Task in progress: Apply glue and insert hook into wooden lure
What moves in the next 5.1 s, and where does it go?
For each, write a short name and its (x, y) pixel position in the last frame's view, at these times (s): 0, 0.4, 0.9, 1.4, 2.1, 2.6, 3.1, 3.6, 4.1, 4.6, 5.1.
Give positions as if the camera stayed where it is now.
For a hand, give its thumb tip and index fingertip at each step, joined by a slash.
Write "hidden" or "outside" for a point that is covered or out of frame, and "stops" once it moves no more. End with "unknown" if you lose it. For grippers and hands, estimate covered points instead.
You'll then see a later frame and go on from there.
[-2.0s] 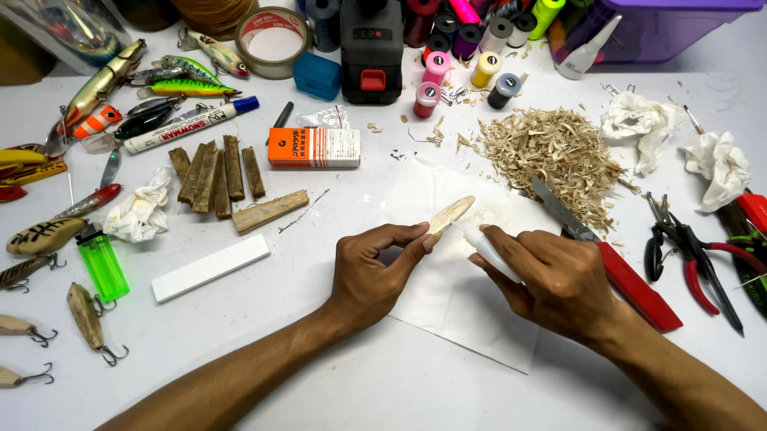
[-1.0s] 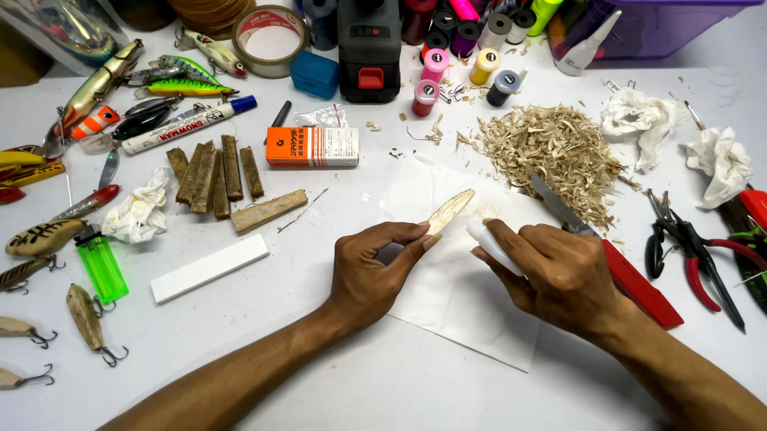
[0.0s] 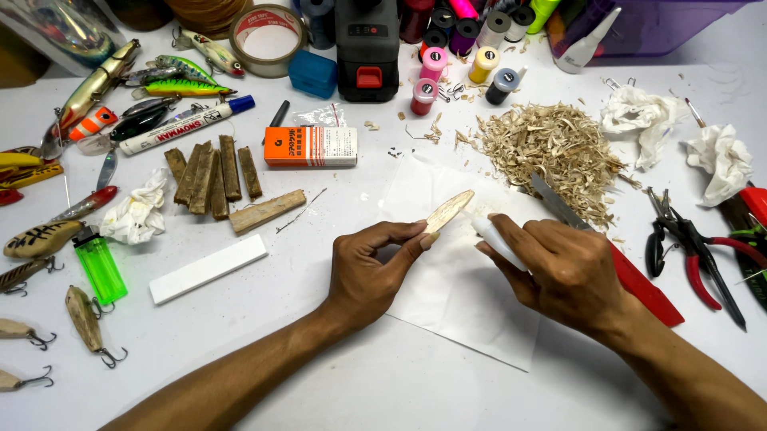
carved wooden lure body: (447, 212) (450, 217) (448, 216) (448, 216) (450, 215) (449, 214) (449, 213) (452, 212) (443, 199) (437, 206) (414, 184)
small white glue bottle: (495, 238) (491, 246) (497, 240) (501, 232) (508, 226) (507, 231) (502, 238) (492, 247) (540, 214) (539, 213) (530, 218)
left hand: (425, 237)/(423, 231) (429, 235)/(429, 230) (425, 234)/(426, 231) (426, 233)/(427, 230) (425, 233)/(426, 229) (418, 223)/(420, 234) (418, 224)/(420, 235) (425, 232)/(426, 231) (410, 221)/(416, 211) (404, 211)/(412, 200) (388, 182)/(379, 166)
right hand: (493, 246)/(491, 225) (487, 251)/(485, 230) (494, 246)/(494, 224) (500, 239)/(500, 218) (508, 228)/(509, 210) (495, 235)/(512, 216) (489, 243)/(504, 221) (478, 251)/(492, 225) (526, 213)/(524, 200) (529, 215)/(531, 201) (518, 224)/(522, 210)

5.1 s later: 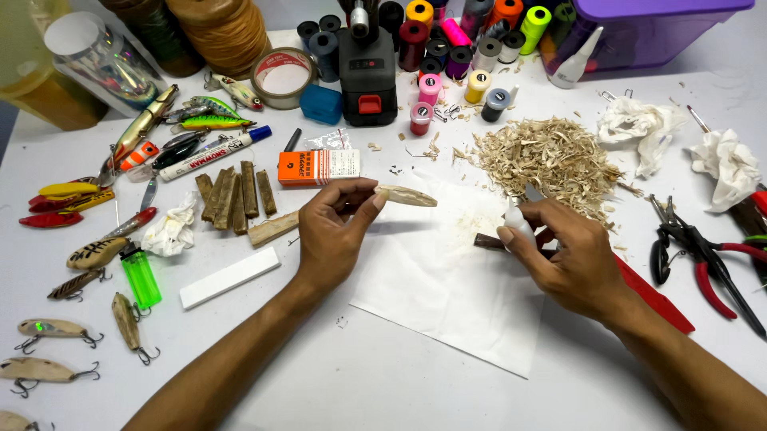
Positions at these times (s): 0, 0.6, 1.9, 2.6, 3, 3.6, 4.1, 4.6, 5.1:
carved wooden lure body: (406, 196) (391, 187) (249, 212) (174, 213) (175, 221) (181, 229) (202, 239) (225, 233) (227, 229)
small white glue bottle: (519, 225) (487, 250) (425, 231) stops
short thin wire: (294, 241) (294, 241) (294, 241) (294, 241) (296, 232) hidden hidden hidden (292, 271)
left hand: (382, 196)/(375, 182) (378, 164)/(374, 153) (214, 202)/(218, 184) (133, 220)/(137, 199) (140, 225)/(142, 206) (151, 234)/(150, 216) (169, 247)/(165, 230) (195, 239)/(187, 223) (197, 233)/(190, 218)
right hand: (507, 231)/(511, 218) (482, 266)/(483, 250) (410, 246)/(417, 228) (387, 324)/(398, 298) (313, 249)/(287, 245) (305, 255)/(289, 254) (310, 302)/(304, 305) (329, 278)/(321, 279) (323, 290)/(318, 289)

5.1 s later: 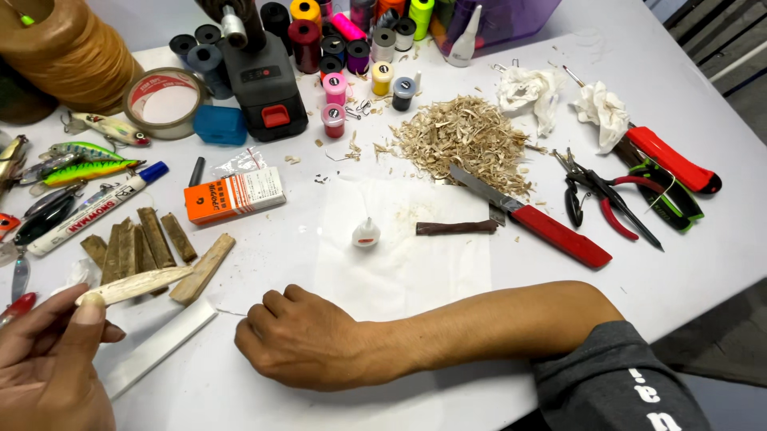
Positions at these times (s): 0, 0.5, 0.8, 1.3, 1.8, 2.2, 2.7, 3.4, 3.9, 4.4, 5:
carved wooden lure body: (134, 285) (129, 275) (145, 268) (155, 270) (264, 291) (350, 307) (363, 310) (364, 312) (371, 309) (381, 321) (365, 315)
short thin wire: (230, 312) (222, 327) (229, 328) (253, 370) (399, 291) (420, 296) (429, 306) (432, 307) (429, 292) (429, 288) (404, 326)
left hand: (92, 300)/(77, 283) (88, 293)/(65, 275) (104, 285)/(84, 269) (114, 283)/(94, 267) (223, 310)/(225, 285) (312, 319)/(316, 301) (327, 322)/(329, 306) (328, 325)/(331, 307) (340, 331)/(340, 316) (370, 366)/(372, 331) (370, 359)/(371, 339)
right hand: (271, 327)/(264, 327) (267, 318)/(265, 323) (269, 323)/(272, 326) (286, 351)/(292, 357) (423, 305)/(408, 295) (436, 301)/(426, 293) (433, 310)/(426, 306) (432, 310)/(426, 308) (433, 298)/(428, 291) (432, 293)/(426, 286) (411, 330)/(402, 330)

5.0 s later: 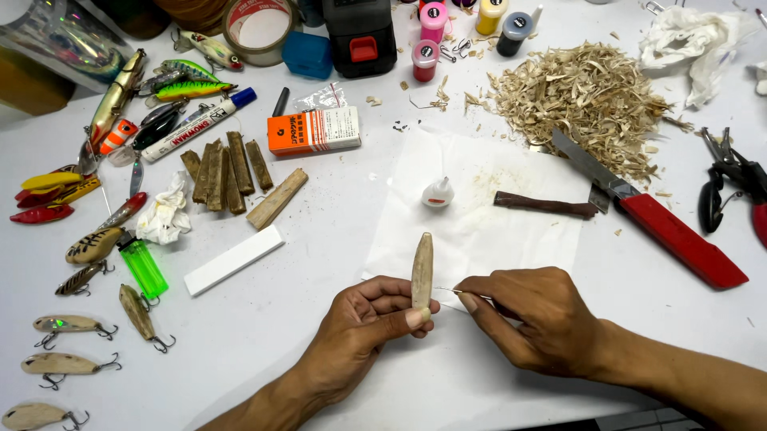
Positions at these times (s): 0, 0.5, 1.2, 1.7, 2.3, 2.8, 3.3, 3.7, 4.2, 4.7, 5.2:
carved wooden lure body: (422, 273) (421, 276) (420, 275) (424, 276) (427, 280) (432, 291) (431, 292) (427, 283) (430, 290) (424, 288) (420, 284)
short thin wire: (461, 292) (458, 295) (453, 298) (454, 294) (454, 297) (455, 310) (455, 303) (470, 301) (456, 302) (452, 296) (444, 294)
left hand: (421, 317)/(425, 297) (428, 319)/(433, 303) (427, 313)/(434, 305) (429, 311)/(436, 308) (432, 315)/(437, 317) (435, 328)/(442, 324) (436, 329)/(440, 319) (436, 323)/(434, 316) (438, 322)/(430, 321) stops
right hand: (468, 297)/(459, 295) (466, 299)/(457, 295) (465, 302)/(458, 298) (467, 299)/(457, 296) (470, 304)/(457, 298) (476, 314)/(460, 307) (472, 312)/(454, 307) (477, 308)/(469, 301) (470, 301)/(464, 300) (463, 295)/(456, 286) (453, 293)/(444, 285)

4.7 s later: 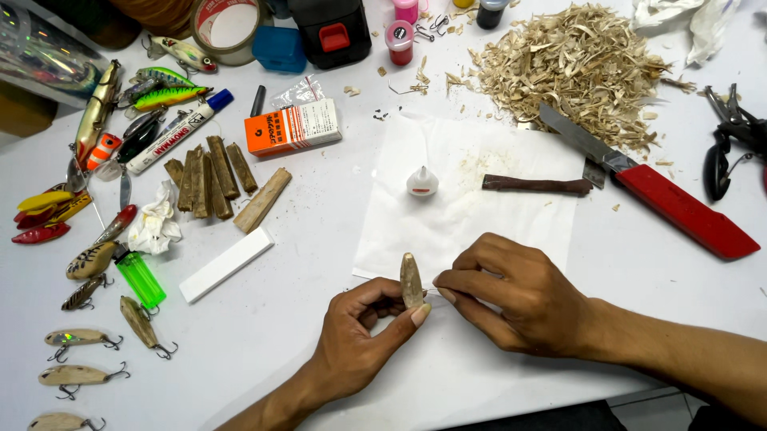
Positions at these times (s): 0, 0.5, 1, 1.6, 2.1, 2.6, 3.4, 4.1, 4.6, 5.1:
short thin wire: (436, 290) (430, 286) (446, 280) (457, 277) (455, 278) (454, 278) (454, 277) (455, 278) (458, 277) (448, 279)
long bent wire: hidden hidden hidden outside outside outside (759, 84) (759, 84) (765, 64) (655, 153)
right hand: (447, 288)/(439, 279) (440, 285)/(431, 278) (448, 283)/(443, 263) outside outside outside outside outside outside outside

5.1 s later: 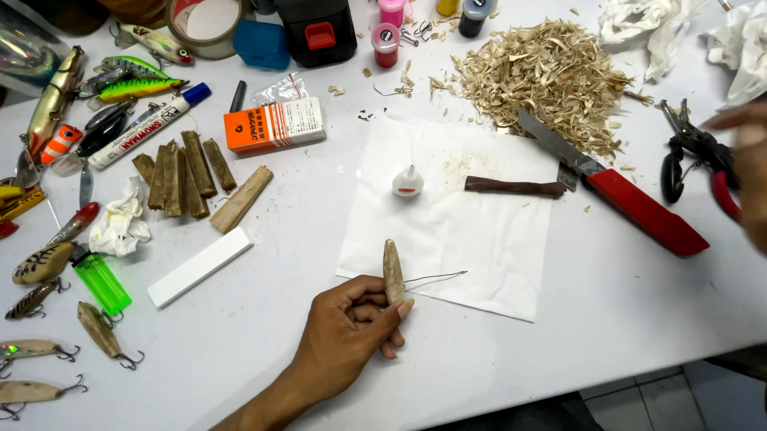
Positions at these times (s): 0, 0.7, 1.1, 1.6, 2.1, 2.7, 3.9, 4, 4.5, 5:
carved wooden lure body: (393, 273) (393, 275) (384, 271) (381, 277) (381, 274) (385, 275) (400, 300) (400, 301) (404, 303) (377, 269)
short thin wire: (435, 277) (458, 305) (568, 219) stops
long bent wire: (620, 159) (466, 290) (572, 221) (448, 275) (442, 282) (431, 286) (421, 309) (422, 309) (423, 313) (454, 272)
left hand: (408, 307)/(405, 304) (407, 308)/(405, 304) (403, 302)/(397, 303) (397, 306)/(402, 297) (398, 308)/(400, 301) (402, 308)/(393, 311) (414, 329)/(402, 333) (415, 329)/(404, 335) (418, 330)/(412, 332) (396, 304)/(396, 299)
right hand: (753, 134)/(715, 132) (463, 278)/(465, 274) (590, 233)/(583, 206) (466, 281)/(458, 271) (451, 286)/(446, 280) (454, 293)/(433, 280) (450, 310)/(426, 306) (449, 310)/(426, 306) (450, 311)/(425, 308) (642, 187)/(645, 143)

